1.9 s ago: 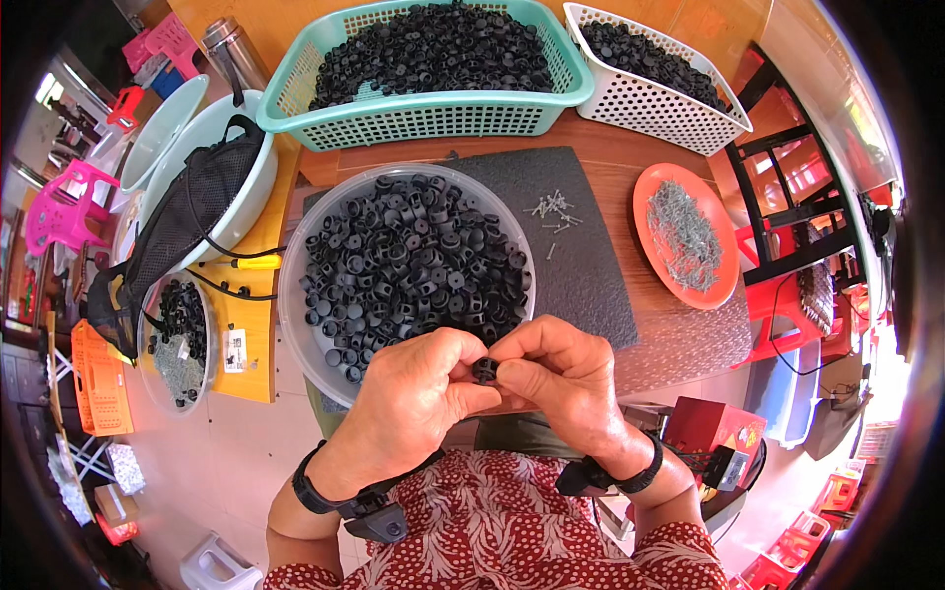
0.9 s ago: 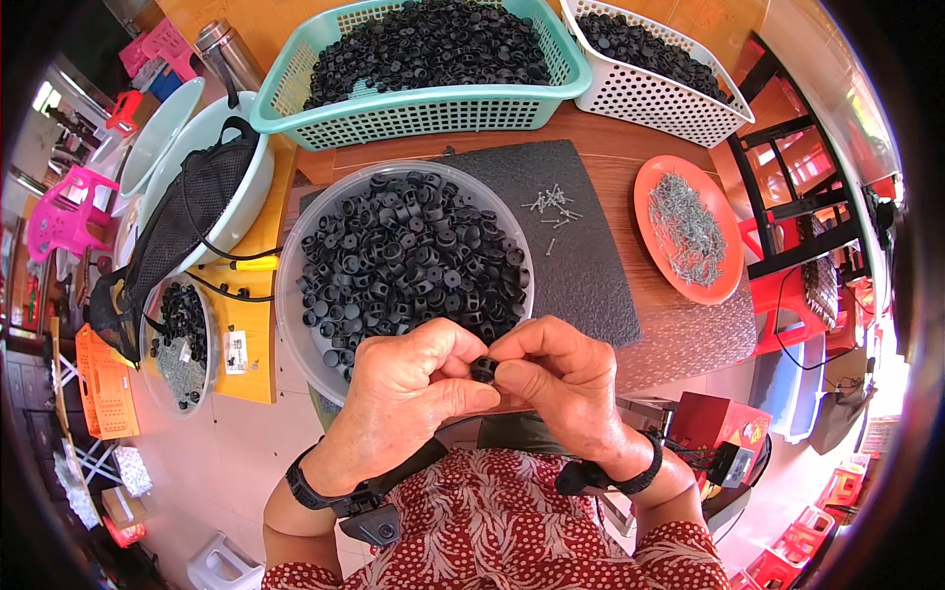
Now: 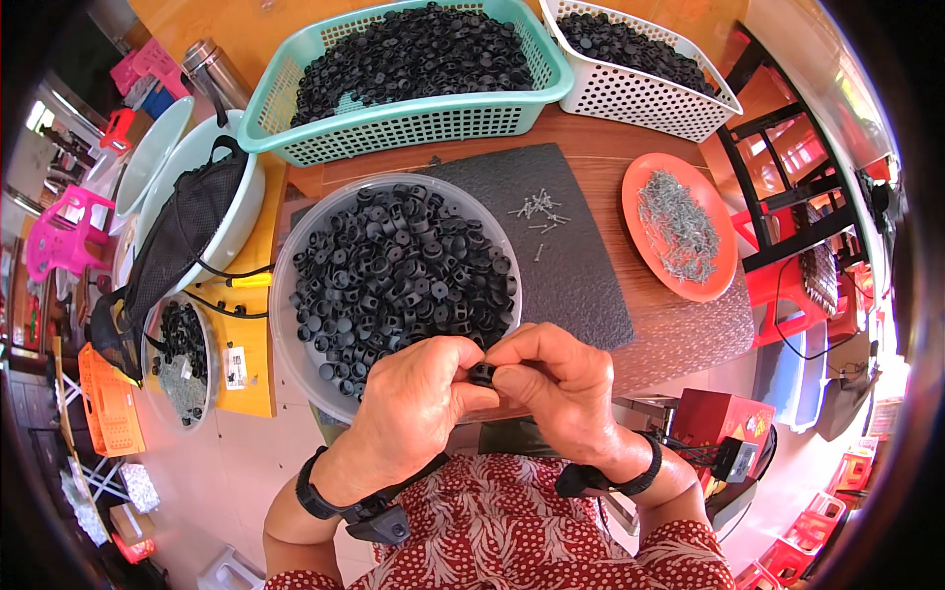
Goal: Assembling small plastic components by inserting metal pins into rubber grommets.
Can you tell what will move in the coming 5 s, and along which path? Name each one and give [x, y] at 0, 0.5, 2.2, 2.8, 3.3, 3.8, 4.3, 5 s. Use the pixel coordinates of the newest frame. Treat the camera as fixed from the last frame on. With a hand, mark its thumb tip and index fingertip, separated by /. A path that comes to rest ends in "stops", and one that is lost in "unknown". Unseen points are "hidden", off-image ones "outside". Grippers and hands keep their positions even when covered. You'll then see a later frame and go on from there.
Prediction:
small black round grommet: hidden hidden hidden hidden hidden hidden [370, 387] [407, 370]
left hand: [488, 397]/[472, 360] [480, 390]/[477, 360] [322, 382]/[320, 364] [361, 397]/[368, 384] [366, 390]/[368, 388] [362, 392]/[357, 385] [362, 387]/[363, 368] [402, 380]/[396, 362]
right hand: [500, 373]/[494, 365] [497, 374]/[497, 369] [686, 57]/[691, 42] [620, 223]/[616, 213] [593, 272]/[587, 262] [558, 310]/[549, 298] [410, 398]/[400, 380] [426, 383]/[425, 368]

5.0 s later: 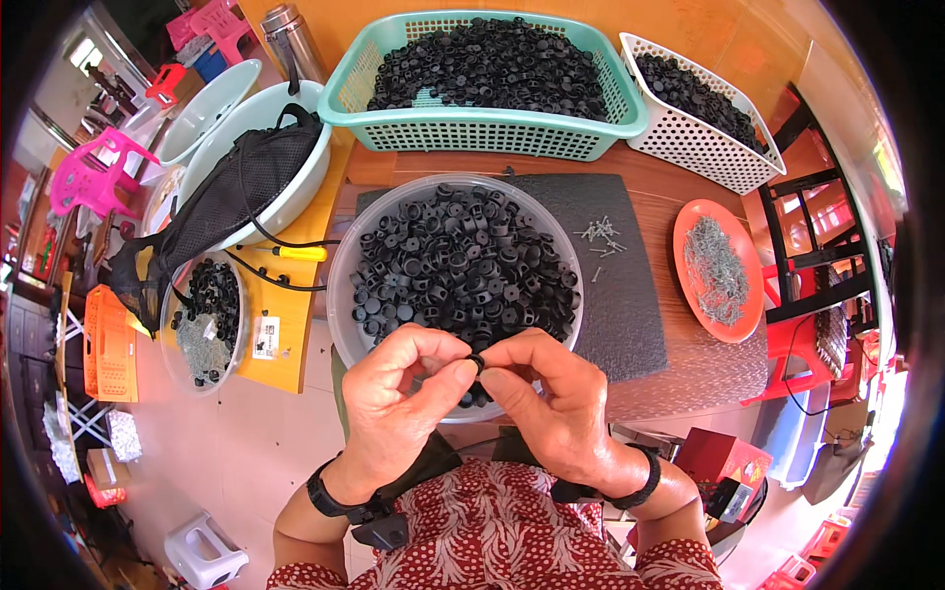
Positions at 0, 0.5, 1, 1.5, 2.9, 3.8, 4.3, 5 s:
small black round grommet: [474, 363] [488, 366] [491, 377] [488, 373] [490, 375] [454, 357] [416, 350] [354, 350]
small metal pin: [596, 273] [596, 273] [596, 273] [596, 273] [502, 378] [462, 352] [430, 348] [368, 347]
left hand: [469, 372]/[465, 354] [480, 375]/[484, 344] [486, 389]/[485, 356] [487, 388]/[477, 358] [488, 392]/[479, 357] [459, 372]/[450, 340] [416, 361]/[410, 335] [350, 363]/[347, 337]
right hand: [489, 378]/[491, 364] [503, 374]/[495, 366] [508, 382]/[519, 371] [610, 284]/[621, 284] [527, 383]/[525, 371] [478, 357]/[482, 348] [516, 359]/[508, 340] [426, 386]/[417, 376]

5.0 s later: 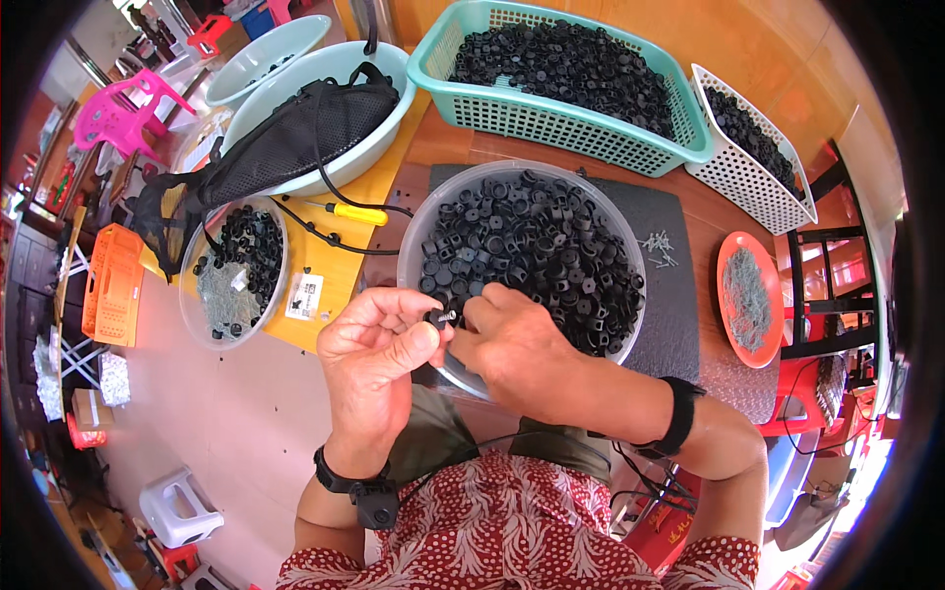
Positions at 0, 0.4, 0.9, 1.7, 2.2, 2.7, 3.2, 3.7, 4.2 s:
small black round grommet: [436, 317] [421, 323] [467, 328] [510, 336] [526, 338] [531, 348] [547, 349] stops
small metal pin: [447, 316] [433, 321] [481, 329] [514, 336] [529, 338] [539, 349] [558, 349] hidden hidden
black plastic housing: hidden hidden [502, 337] [535, 339] [558, 338] stops
left hand: [432, 330]/[427, 303] [420, 333]/[415, 310] [470, 340]/[455, 314] [503, 343]/[502, 322] [523, 347]/[517, 321] [533, 360]/[522, 329] [545, 371]/[540, 336] [550, 361]/[537, 339] [551, 371]/[536, 340]
right hand: [483, 366]/[477, 354] [473, 367]/[475, 353] [516, 357]/[515, 328] [544, 360]/[549, 328] [565, 358]/[564, 321] [572, 362]/[569, 319] [572, 358]/[563, 325] stops

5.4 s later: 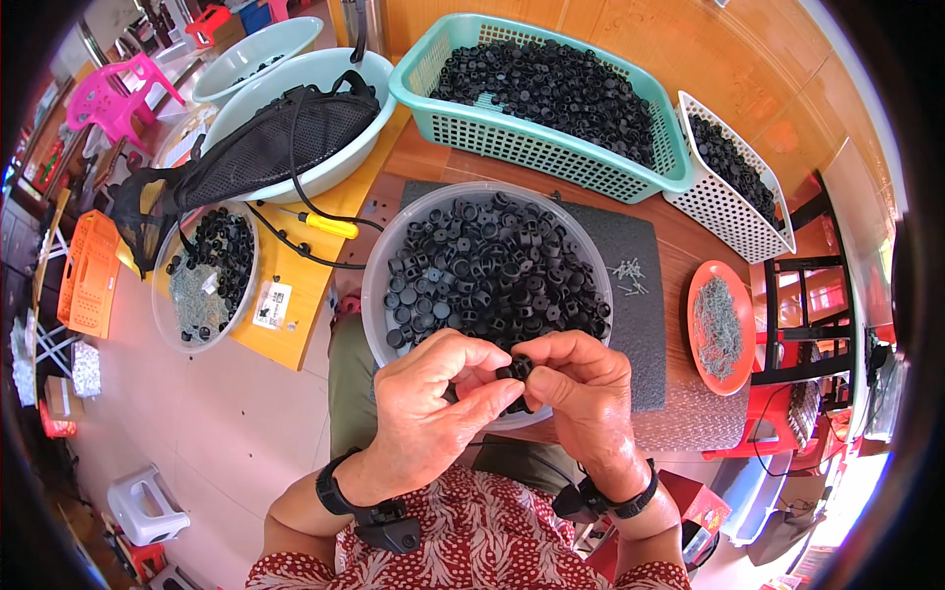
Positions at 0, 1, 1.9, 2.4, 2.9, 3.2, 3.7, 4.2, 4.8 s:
small black round grommet: [505, 373] [503, 370] [504, 367] [500, 361] [503, 362] [515, 363] [528, 363] stops
black plastic housing: [521, 367] [521, 364] [520, 359] [518, 353] [519, 356] [530, 356] [544, 359] [542, 358] [539, 366]
left hand: [513, 386]/[499, 364] [509, 385]/[502, 361] [507, 379]/[497, 357] [508, 374]/[498, 352] [513, 375]/[500, 352] [520, 380]/[511, 354] [531, 381]/[527, 353] [536, 376]/[533, 354] [536, 391]/[531, 351]
right hand: [528, 378]/[527, 346] [535, 369]/[529, 345] [537, 361]/[522, 336] [537, 355]/[520, 334] [537, 362]/[521, 334] [544, 369]/[535, 332] [552, 371]/[551, 338] [549, 372]/[547, 337] [547, 378]/[547, 347]

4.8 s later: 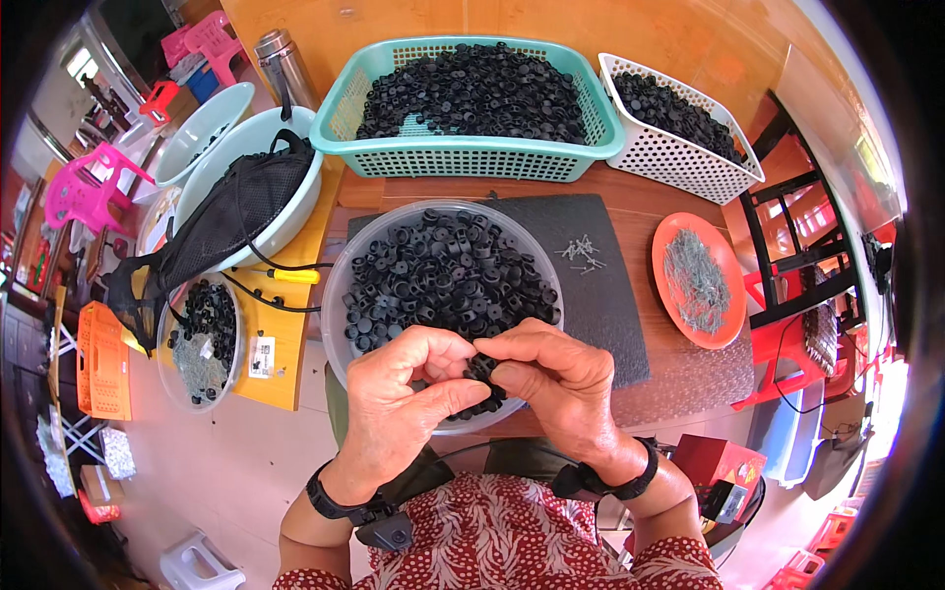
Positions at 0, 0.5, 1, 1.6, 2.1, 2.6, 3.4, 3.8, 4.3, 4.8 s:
small black round grommet: [474, 370] [478, 370] [484, 370] [486, 373] [484, 375] [486, 378] [485, 377] [481, 366] [589, 251] hidden
black plastic housing: [483, 366] [487, 366] [493, 366] [492, 370] [490, 373] [492, 377] [489, 377] [486, 368] [592, 250] hidden
left hand: [484, 390]/[469, 353] [486, 387]/[474, 350] [493, 391]/[479, 345] [493, 394]/[486, 348] [495, 393]/[489, 358] [499, 398]/[487, 365] [505, 396]/[479, 370] [492, 385]/[472, 356] [469, 366]/[455, 318] [353, 365]/[348, 343]
right hand: [498, 375]/[485, 347] [502, 376]/[494, 350] [505, 377]/[501, 352] [504, 378]/[506, 357] [501, 376]/[502, 358] [503, 379]/[501, 361] [499, 382]/[499, 364] [501, 392]/[501, 352] [596, 268]/[605, 249] [704, 145]/[706, 137]

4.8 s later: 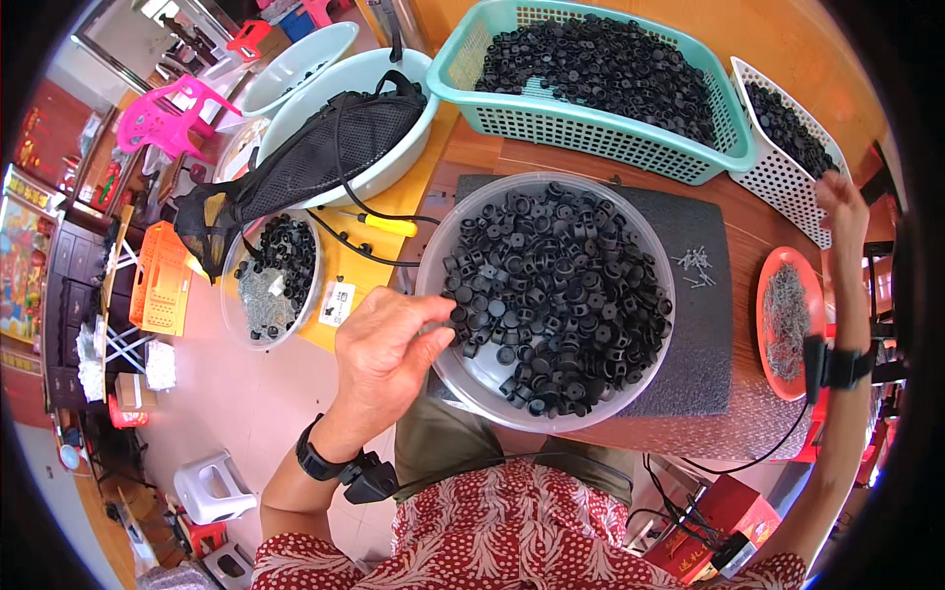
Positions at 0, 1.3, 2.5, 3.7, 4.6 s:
small black round grommet: hidden hidden [535, 387] [542, 374] [516, 372]
left hand: [444, 335]/[445, 312] [476, 341]/[482, 317] [525, 404]/[528, 366] [529, 391]/[539, 363] [516, 384]/[510, 358]

